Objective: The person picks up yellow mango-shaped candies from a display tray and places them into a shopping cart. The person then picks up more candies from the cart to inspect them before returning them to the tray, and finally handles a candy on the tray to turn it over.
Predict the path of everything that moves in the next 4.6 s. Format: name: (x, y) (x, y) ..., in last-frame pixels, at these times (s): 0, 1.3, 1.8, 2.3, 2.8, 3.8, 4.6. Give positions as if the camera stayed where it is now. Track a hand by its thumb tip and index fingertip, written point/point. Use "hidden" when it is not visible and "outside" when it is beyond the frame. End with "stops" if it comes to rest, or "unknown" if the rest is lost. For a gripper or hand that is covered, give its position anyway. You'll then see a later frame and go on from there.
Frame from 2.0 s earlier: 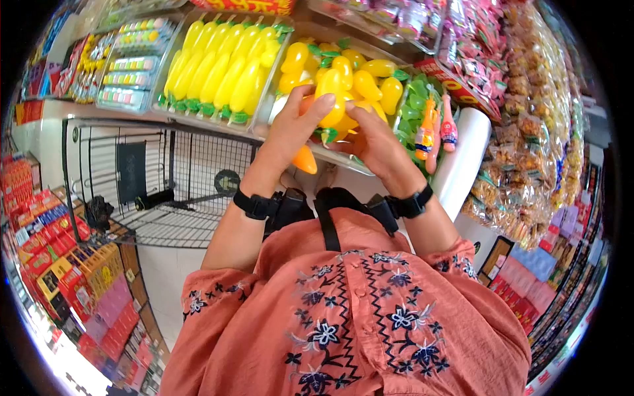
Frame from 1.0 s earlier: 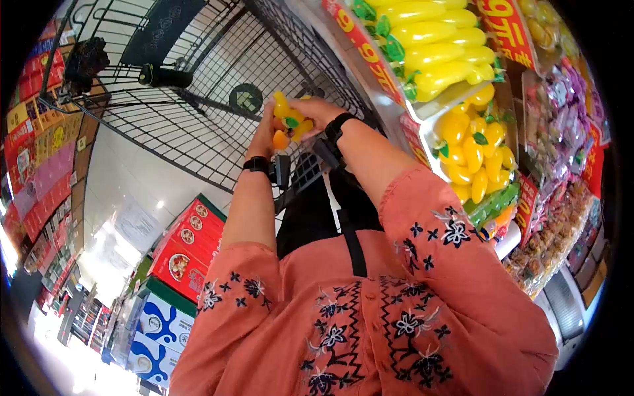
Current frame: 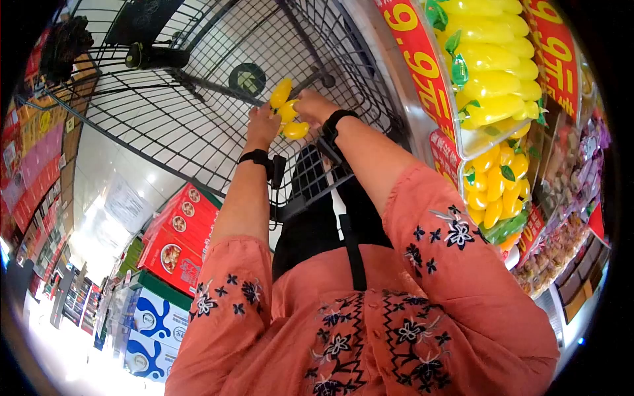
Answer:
bunch of yellow mango candies with an orange candy: (287, 111) (330, 136) (330, 136) (330, 136) (330, 136) (330, 136) hidden
bunch of yellow mango candies: hidden (533, 217) (532, 208) (528, 211) (523, 207) (544, 254) (329, 151)
left hand: (279, 117)/(269, 103) (529, 206)/(528, 167) (524, 202)/(517, 157) (517, 197)/(503, 158) (522, 203)/(504, 165) (557, 241)/(559, 204) (301, 115)/(303, 100)
right hand: (296, 108)/(299, 104) (530, 196)/(531, 184) (526, 188)/(521, 173) (525, 190)/(518, 168) (520, 176)/(504, 162) (564, 244)/(557, 214) (315, 107)/(311, 100)

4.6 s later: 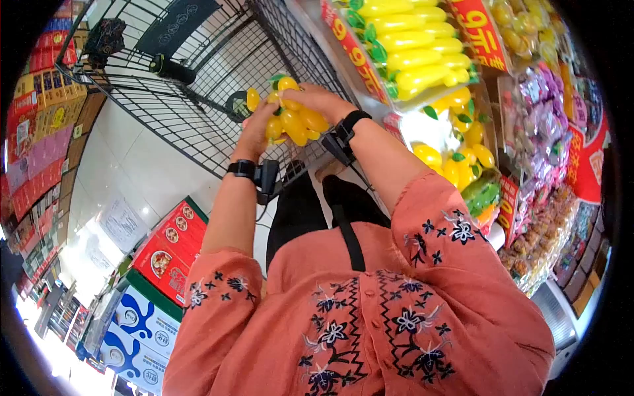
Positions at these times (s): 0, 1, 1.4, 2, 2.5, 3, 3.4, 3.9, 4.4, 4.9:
bunch of yellow mango candies: (291, 115) (286, 109) (308, 111) stops
bunch of yellow mango candies: hidden hidden hidden (478, 136) (475, 139) (460, 125) (456, 124) (460, 131) (471, 139) (503, 157)
left hand: (275, 101)/(279, 96) (291, 120)/(284, 116) (282, 102)/(276, 97) (482, 127)/(486, 110) (482, 143)/(486, 116) (477, 130)/(464, 95) (472, 131)/(460, 100) (481, 128)/(462, 109) (499, 137)/(484, 117) (524, 156)/(516, 122)
right hand: (285, 93)/(285, 95) (302, 114)/(306, 113) (347, 143)/(340, 139) (493, 167)/(500, 164) (490, 152)/(495, 150) (474, 145)/(482, 138) (469, 146)/(482, 132) (476, 141)/(477, 127) (497, 137)/(487, 125) (536, 154)/(531, 136)

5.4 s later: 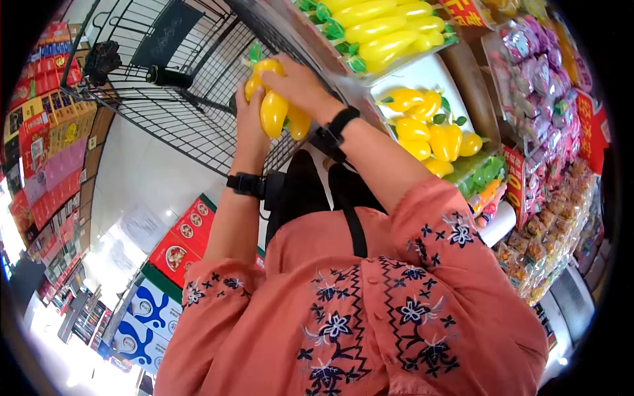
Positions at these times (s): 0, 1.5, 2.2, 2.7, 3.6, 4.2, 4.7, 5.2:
bunch of yellow mango candies: (426, 111) (426, 111) (446, 130) (438, 120) (459, 118) (292, 100) (272, 114) (275, 103)
left hand: (261, 89)/(253, 78) (263, 126)/(259, 123) (427, 109)/(429, 98) (438, 102)/(426, 83) (474, 117)/(461, 108) (282, 99)/(287, 91) (273, 124)/(267, 123) (272, 126)/(266, 115)
right hand: (267, 74)/(272, 66) (280, 124)/(282, 124) (472, 145)/(490, 146) (465, 131)/(478, 134) (478, 125)/(481, 115) (302, 90)/(308, 66) (275, 118)/(279, 100) (274, 132)/(280, 128)

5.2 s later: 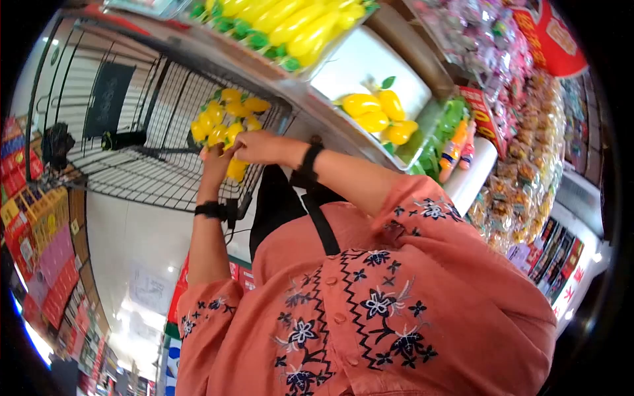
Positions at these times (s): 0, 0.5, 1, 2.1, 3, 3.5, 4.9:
bunch of yellow mango candies: (379, 115) (379, 115) (385, 112) (375, 95) (396, 86) (232, 106) (228, 134)
left hand: (233, 151)/(224, 143) (381, 121)/(391, 98) (376, 133)/(379, 99) (400, 102)/(378, 77) (423, 94)/(411, 65) (233, 104)/(221, 79) (241, 158)/(222, 143)
right hand: (235, 156)/(240, 151) (413, 129)/(418, 112) (403, 130)/(411, 110) (392, 100)/(391, 92) (408, 92)/(407, 78) (250, 103)/(249, 73) (240, 143)/(247, 135)

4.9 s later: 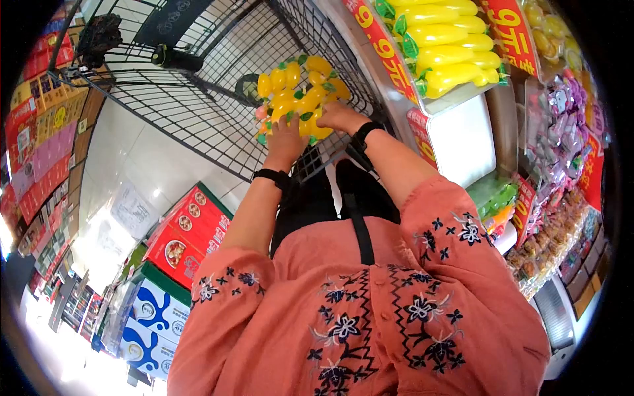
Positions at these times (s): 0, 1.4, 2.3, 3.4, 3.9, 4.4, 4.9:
yellow mango candy with green leaf: hidden (468, 176) (496, 178) (501, 158) (496, 143) (477, 122) (471, 101)
left hand: (307, 138)/(293, 113) (466, 195)/(464, 181) (499, 209)/(494, 193) (514, 180)/(501, 164) (519, 158)/(509, 139) (491, 139)/(483, 121) (472, 116)/(475, 100)
right hand: (318, 126)/(325, 120) (506, 203)/(491, 185) (528, 204)/(510, 191) (523, 179)/(514, 164) (509, 172)/(499, 161) (483, 142)/(476, 137) (477, 119)/(471, 113)

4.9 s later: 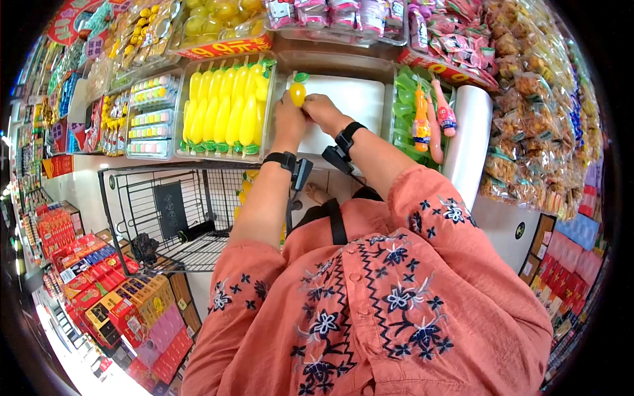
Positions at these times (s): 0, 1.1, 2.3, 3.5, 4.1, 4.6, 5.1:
yellow mango candy with green leaf: hidden hidden hidden (265, 225) (227, 216) (238, 182) (263, 159)
left hand: (302, 104)/(292, 94) (289, 126)/(278, 116) (251, 217)/(250, 219) (269, 231)/(264, 220) (219, 221)/(224, 208) (246, 188)/(226, 176) (267, 166)/(259, 154)
right hand: (299, 105)/(295, 106) (298, 96)/(290, 91) (263, 199)/(267, 202) unknown

